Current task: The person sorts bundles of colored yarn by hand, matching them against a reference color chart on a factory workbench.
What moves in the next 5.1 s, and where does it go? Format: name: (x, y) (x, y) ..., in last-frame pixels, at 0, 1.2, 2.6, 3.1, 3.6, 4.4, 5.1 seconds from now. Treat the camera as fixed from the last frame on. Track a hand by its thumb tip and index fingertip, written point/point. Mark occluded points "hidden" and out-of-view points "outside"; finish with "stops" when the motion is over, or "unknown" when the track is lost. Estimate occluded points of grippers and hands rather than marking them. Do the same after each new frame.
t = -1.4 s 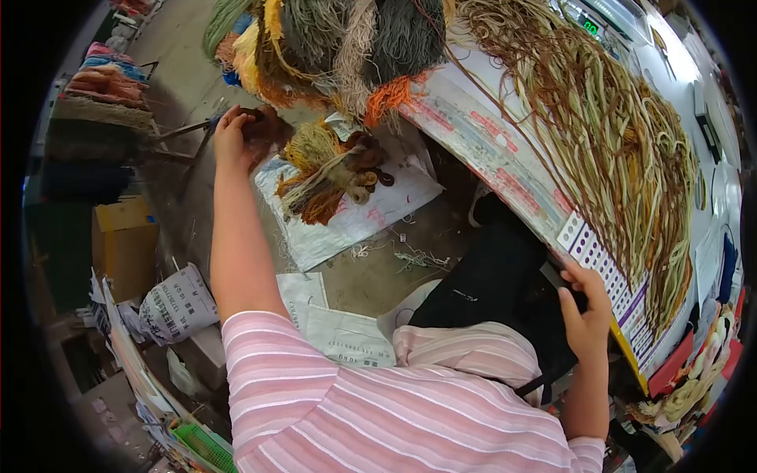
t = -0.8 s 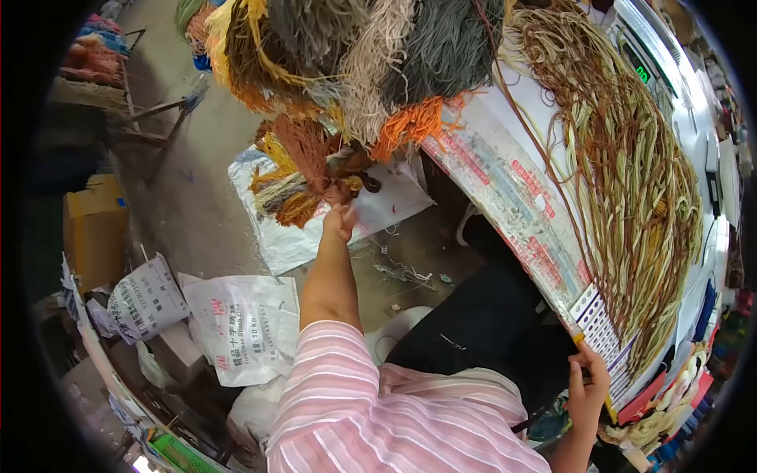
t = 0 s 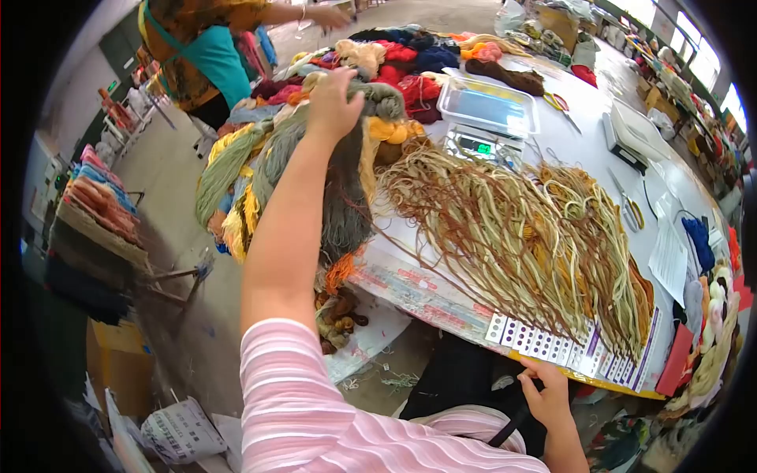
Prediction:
gray-green yarn skein: (287, 140) (481, 366) (456, 371) (421, 347) (334, 312) (377, 337) (417, 345)
left hand: (360, 92)/(353, 73) (529, 392)/(557, 394) (497, 391)/(496, 397) (524, 374)/(530, 374) (347, 310)/(362, 335) (492, 373)/(512, 363) (549, 375)/(554, 363)
right hand: (524, 379)/(526, 363) (541, 422)/(564, 395) (588, 383)/(584, 377) (525, 395)/(527, 376) (539, 400)/(540, 382) (542, 390)/(538, 380) (542, 386)/(541, 383)

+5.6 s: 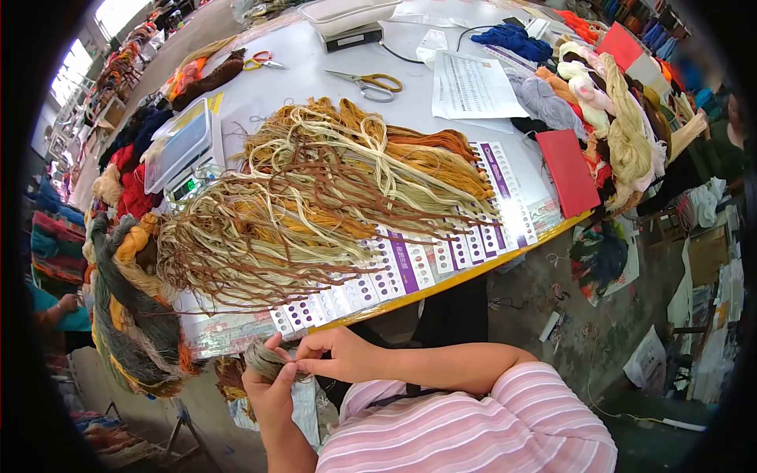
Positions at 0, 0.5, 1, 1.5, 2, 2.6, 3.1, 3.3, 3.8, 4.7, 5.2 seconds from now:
gray-green yarn skein: (265, 361) (269, 357) (277, 353) (275, 352) (277, 355) (285, 349) (293, 342) (297, 342) (292, 348) (272, 384) (212, 401)
left hand: (291, 364)/(276, 339) (292, 361)/(279, 333) (298, 362)/(292, 336) (292, 360)/(289, 335) (289, 359)/(291, 332) (298, 351)/(294, 327) (306, 344)/(302, 323) (309, 343)/(305, 322) (305, 347)/(304, 326) (269, 389)/(280, 375) (171, 399)/(175, 390)
right hand: (302, 368)/(305, 366) (305, 363)/(307, 363) (312, 366)/(310, 364) (311, 362)/(312, 363) (311, 360)/(309, 362) (313, 363)/(315, 363) (321, 355)/(324, 357) (324, 353)/(326, 355) (323, 354)/(325, 358) (325, 359)/(319, 365) (586, 142)/(572, 123)

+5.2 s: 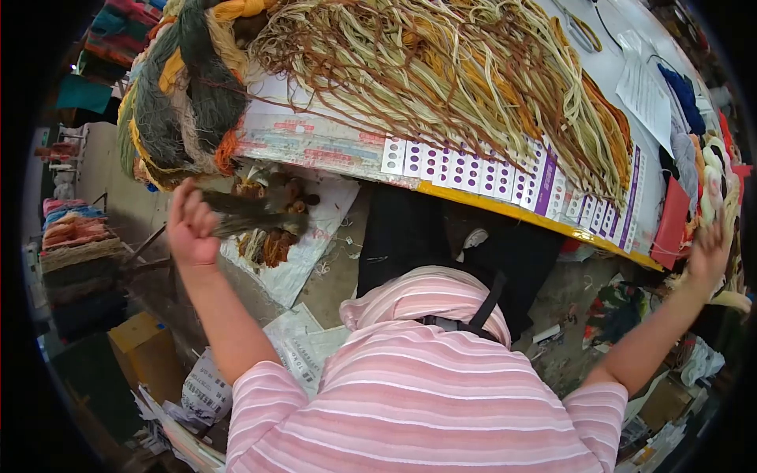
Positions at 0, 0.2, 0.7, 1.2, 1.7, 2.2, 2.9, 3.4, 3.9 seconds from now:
gray-green yarn skein: (237, 213) (254, 178) (359, 135) (310, 145) (355, 121) (221, 109) (361, 185) (332, 154) (330, 156)
left hand: (183, 190)/(195, 180) (310, 159)/(329, 150) (388, 147)/(391, 152) (311, 114)/(314, 116) (390, 140)/(378, 135) (203, 51)/(205, 47) (358, 140)/(411, 133) (364, 163)/(380, 131) (362, 191)/(385, 137)
right hand: (714, 218)/(712, 197) (513, 136)/(504, 131) (405, 146)/(408, 147) (410, 156)/(409, 146) (409, 145)/(411, 138) (411, 152)/(413, 141) (385, 178)/(382, 173) (395, 185)/(390, 186) (401, 190)/(397, 186)

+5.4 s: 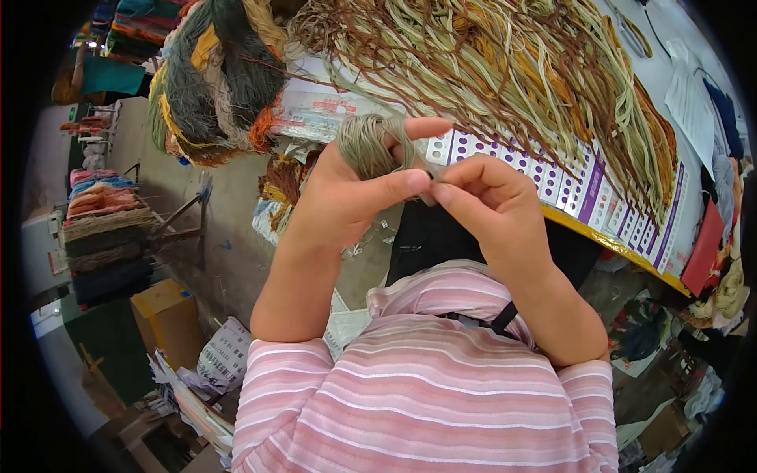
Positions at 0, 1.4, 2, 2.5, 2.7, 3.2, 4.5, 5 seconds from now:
gray-green yarn skein: (373, 144) (434, 121) (382, 126) (304, 105) (259, 74) (434, 172) (401, 174) (275, 174)
left hand: (423, 168)/(433, 119) (463, 138)/(462, 143) (397, 98)/(393, 97) (317, 50)/(305, 56) (243, 13)/(245, 15) (439, 122)/(488, 115) (386, 203)/(448, 185) (179, 146)/(193, 118)
right hand: (439, 190)/(441, 186) (474, 148)/(476, 142) (485, 146)/(486, 145) (489, 147)/(481, 128) (488, 148)/(481, 128) (463, 173)/(458, 165) (539, 214)/(520, 226) (737, 275)/(737, 260)

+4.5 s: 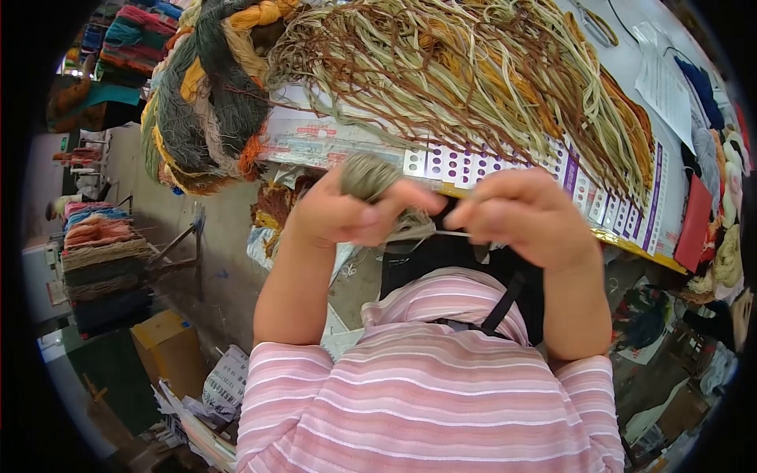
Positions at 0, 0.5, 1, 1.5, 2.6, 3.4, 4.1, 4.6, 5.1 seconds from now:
gray-green yarn skein: (373, 183) (265, 197) (411, 145) (409, 133) (266, 114) (407, 181) (390, 173) (386, 199) (365, 185)
left hand: (361, 210)/(416, 189) (175, 174)/(186, 147) (442, 161)/(447, 158) (436, 144)/(435, 147) (258, 46)/(257, 49) (431, 182)/(444, 169) (410, 164)/(434, 154) (375, 161)/(415, 135) (407, 192)/(427, 163)
right hand: (498, 203)/(483, 217) (730, 241)/(729, 226) (463, 155)/(466, 152) (470, 164)/(468, 151) (472, 160)/(476, 153) (446, 147)/(448, 146) (439, 137)/(442, 133) (414, 190)/(409, 196) (432, 203)/(421, 213)

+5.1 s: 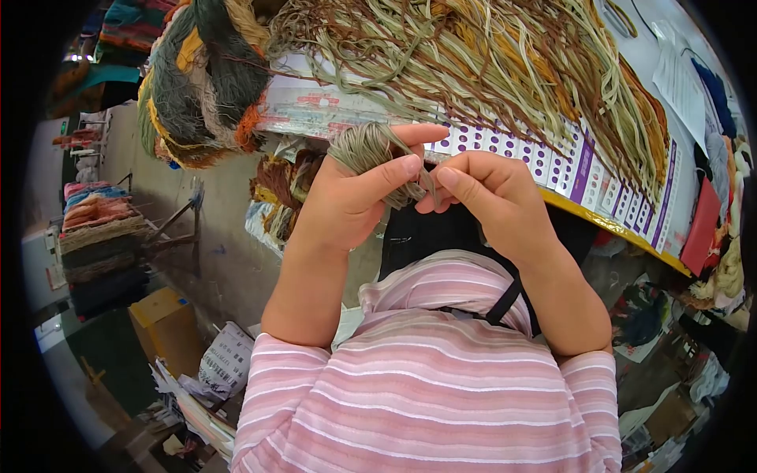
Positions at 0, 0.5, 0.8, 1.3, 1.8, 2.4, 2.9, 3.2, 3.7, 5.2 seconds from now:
gray-green yarn skein: (368, 151) (371, 150) (362, 149) (366, 143) (261, 161) (400, 132) (440, 116) (384, 99) (415, 111) (253, 86)
left hand: (416, 161)/(440, 131) (422, 165)/(439, 130) (419, 176)/(430, 124) (435, 183)/(439, 107) (174, 153)/(182, 131) (451, 140)/(459, 130) (479, 134)/(475, 140) (411, 85)/(415, 89) (410, 74)/(419, 80) (216, 9)/outside
right hand: (444, 175)/(430, 187) (448, 184)/(445, 186) (459, 178)/(456, 178) (466, 174)/(461, 174) (720, 252)/(720, 252) (501, 129)/(498, 129) (492, 145)/(493, 141) (502, 148)/(501, 139) (502, 140)/(506, 135) (505, 160)/(506, 156)

